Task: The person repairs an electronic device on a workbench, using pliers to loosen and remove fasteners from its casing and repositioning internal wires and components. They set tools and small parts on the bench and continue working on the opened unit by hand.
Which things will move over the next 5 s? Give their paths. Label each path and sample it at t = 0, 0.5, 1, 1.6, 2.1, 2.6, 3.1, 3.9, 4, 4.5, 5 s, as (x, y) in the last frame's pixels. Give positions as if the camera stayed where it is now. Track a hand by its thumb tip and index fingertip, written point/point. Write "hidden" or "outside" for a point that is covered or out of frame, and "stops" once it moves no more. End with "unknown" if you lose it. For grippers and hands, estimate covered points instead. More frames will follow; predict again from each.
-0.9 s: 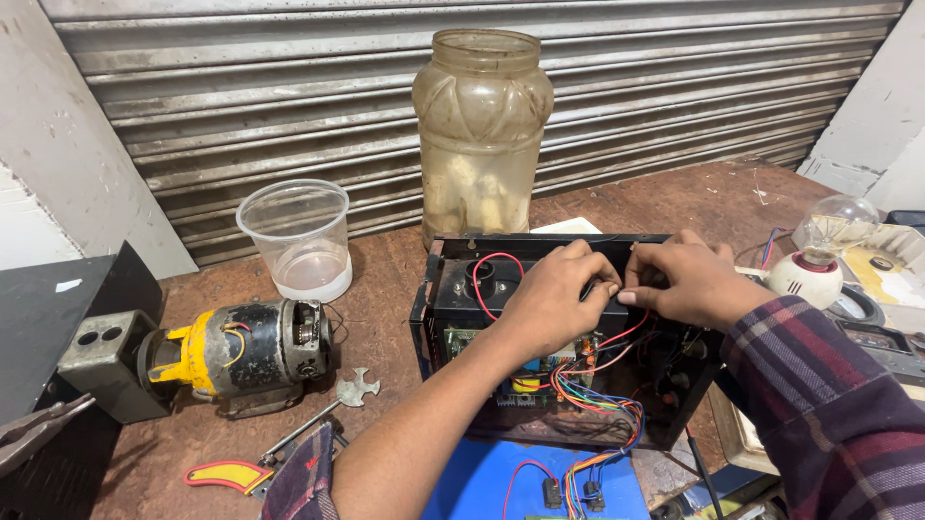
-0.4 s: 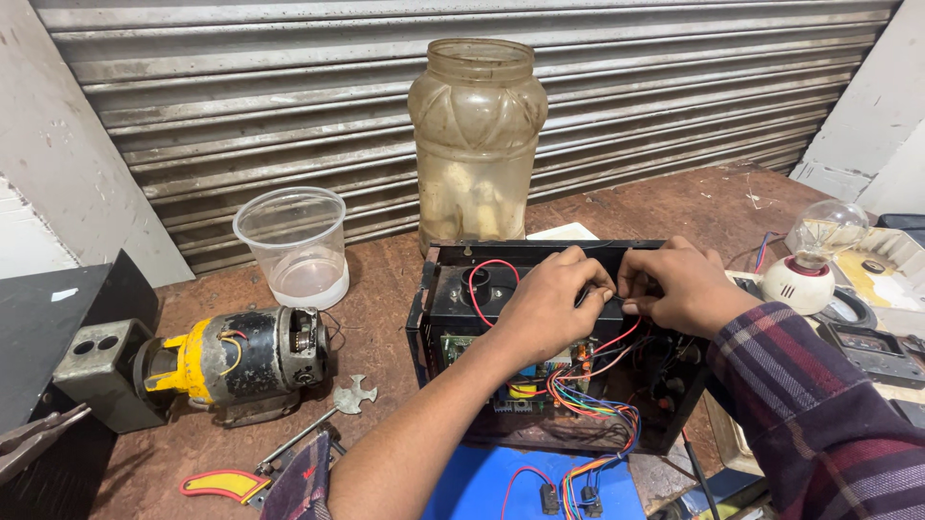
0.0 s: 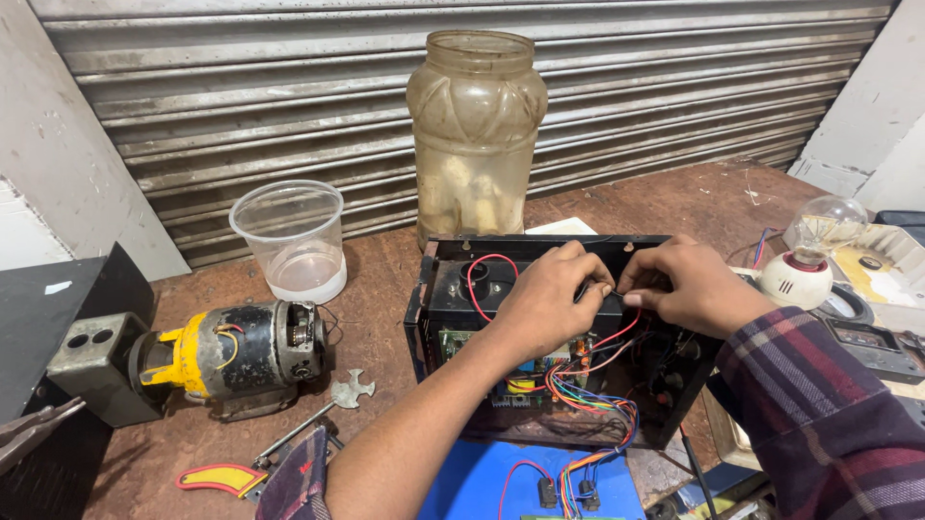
thin black wire: (617, 293) (616, 294) (615, 291) (612, 294) (614, 293) (613, 294) (612, 294) (614, 291) (627, 289) (605, 284) (600, 285)
left hand: (606, 290)/(604, 284) (604, 291)/(604, 285) (606, 293)/(602, 286) (602, 296)/(597, 286) (604, 295)/(599, 289) (603, 296)/(598, 290) (602, 298)/(597, 290) (604, 296)/(598, 280) (615, 328)/(623, 304) (592, 426)/(604, 411) (601, 422)/(604, 419)
right hand: (627, 304)/(628, 286) (627, 306)/(631, 288) (635, 298)/(629, 284) (625, 303)/(623, 291) (638, 300)/(624, 286) (630, 299)/(623, 285) (623, 302)/(615, 272) (639, 297)/(616, 280) stops

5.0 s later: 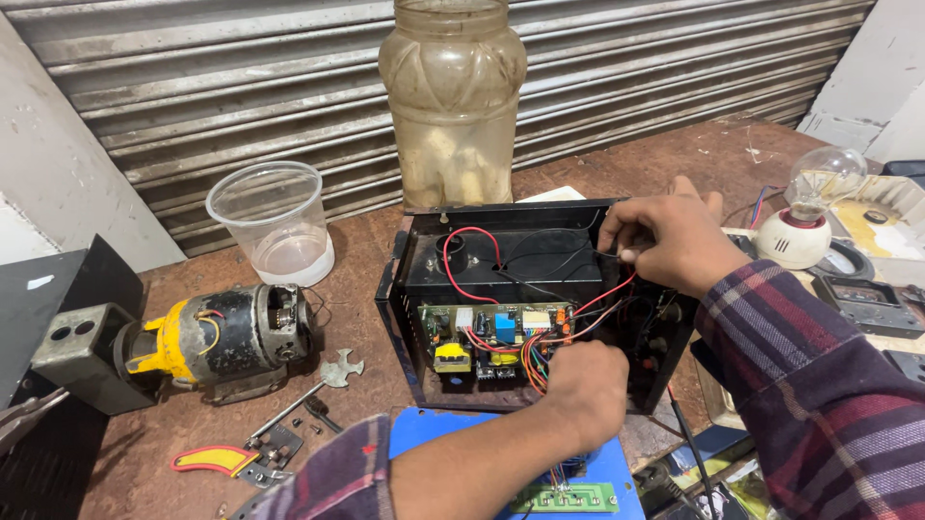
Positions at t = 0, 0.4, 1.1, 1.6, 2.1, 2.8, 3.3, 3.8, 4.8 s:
thin black wire: (596, 254) (595, 251) (607, 240) (608, 247) (609, 240) (606, 242) (605, 237) (607, 242) (599, 236)
left hand: (601, 391)/(605, 388) (599, 384)/(603, 384) (621, 380)/(610, 371) (638, 376)/(618, 376) (636, 378)/(614, 379) (633, 381)/(613, 382) (633, 382)/(613, 379) (633, 380)/(614, 376) (567, 234)/(575, 228)
right hand: (640, 260)/(609, 250) (637, 258)/(608, 247) (625, 249)/(624, 237) (633, 255)/(628, 243) (632, 251)/(632, 240) (627, 259)/(642, 247) (624, 250)/(634, 240) (635, 250)/(634, 241) (625, 236)/(616, 215)

